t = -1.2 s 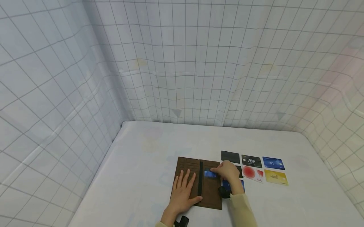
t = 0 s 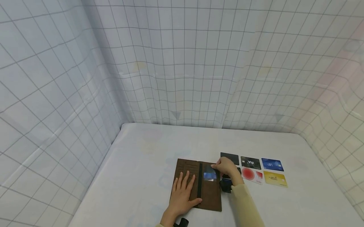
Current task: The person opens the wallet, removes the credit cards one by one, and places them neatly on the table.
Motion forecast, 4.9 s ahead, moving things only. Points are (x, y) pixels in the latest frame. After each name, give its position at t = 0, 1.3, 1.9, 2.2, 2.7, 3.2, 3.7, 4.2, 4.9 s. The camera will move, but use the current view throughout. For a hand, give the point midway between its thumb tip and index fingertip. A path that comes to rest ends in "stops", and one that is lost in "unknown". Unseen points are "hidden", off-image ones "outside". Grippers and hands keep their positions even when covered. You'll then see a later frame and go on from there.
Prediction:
plain black card: (210, 168) (210, 168) (211, 168) (211, 168) (212, 167) (215, 167) (218, 166) (221, 164) (237, 163)
right hand: (209, 168) (207, 165) (209, 165) (211, 163) (214, 163) (218, 164) (222, 164) (226, 162) (242, 166)

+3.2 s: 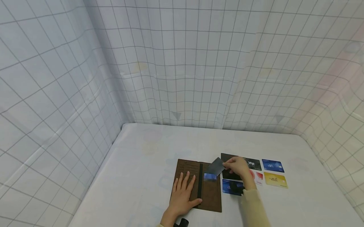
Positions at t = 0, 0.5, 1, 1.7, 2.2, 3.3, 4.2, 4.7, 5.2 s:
plain black card: (216, 167) (218, 166) (222, 164) (238, 164) (251, 174) (258, 189) (258, 192) stops
right hand: (219, 165) (222, 165) (226, 163) (242, 166) (256, 175) (264, 192) (264, 197) (264, 198) unknown

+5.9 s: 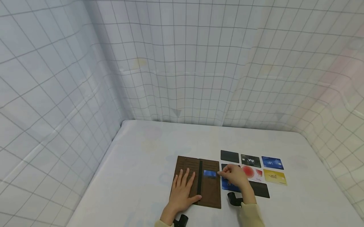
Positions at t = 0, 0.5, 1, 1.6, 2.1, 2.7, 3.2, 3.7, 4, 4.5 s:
blue VIP card: (209, 173) (209, 173) (209, 173) (210, 173) (210, 171) (211, 170) (211, 169) (212, 168) stops
right hand: (215, 173) (209, 174) (209, 174) (209, 172) (209, 170) (209, 168) (210, 165) (212, 163) (213, 163) (217, 162)

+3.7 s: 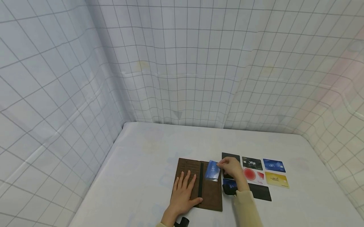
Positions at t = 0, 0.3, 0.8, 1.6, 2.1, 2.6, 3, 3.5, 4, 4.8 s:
blue VIP card: (213, 170) (213, 170) (215, 169) (217, 168) (220, 168) (223, 165) (234, 161) (255, 166) (278, 179) (288, 196)
right hand: (213, 165) (214, 164) (218, 164) (221, 166) (222, 166) (227, 164) (239, 163) (259, 170) (282, 185) (291, 201)

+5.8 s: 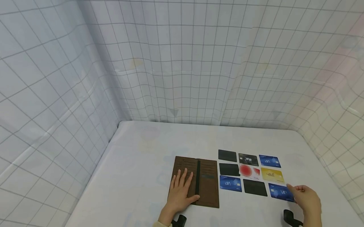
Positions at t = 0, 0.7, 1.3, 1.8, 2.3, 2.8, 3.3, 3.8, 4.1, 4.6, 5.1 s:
right hand: (284, 188) (219, 171) (209, 174) (206, 176) (207, 174) (206, 173) stops

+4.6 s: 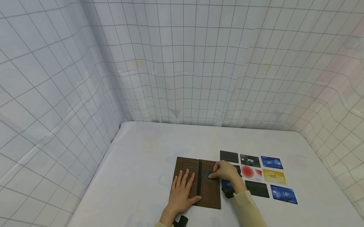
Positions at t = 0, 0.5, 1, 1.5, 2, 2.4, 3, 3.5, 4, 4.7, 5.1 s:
plain black card: (209, 174) (210, 174) (211, 172) (211, 172) (212, 170) (212, 170) (215, 170) (218, 171) (219, 170) (226, 176) (231, 186)
right hand: (206, 174) (207, 173) (209, 168) (208, 168) (210, 165) (213, 165) (219, 168) (222, 171) (223, 171) (232, 179) (235, 190)

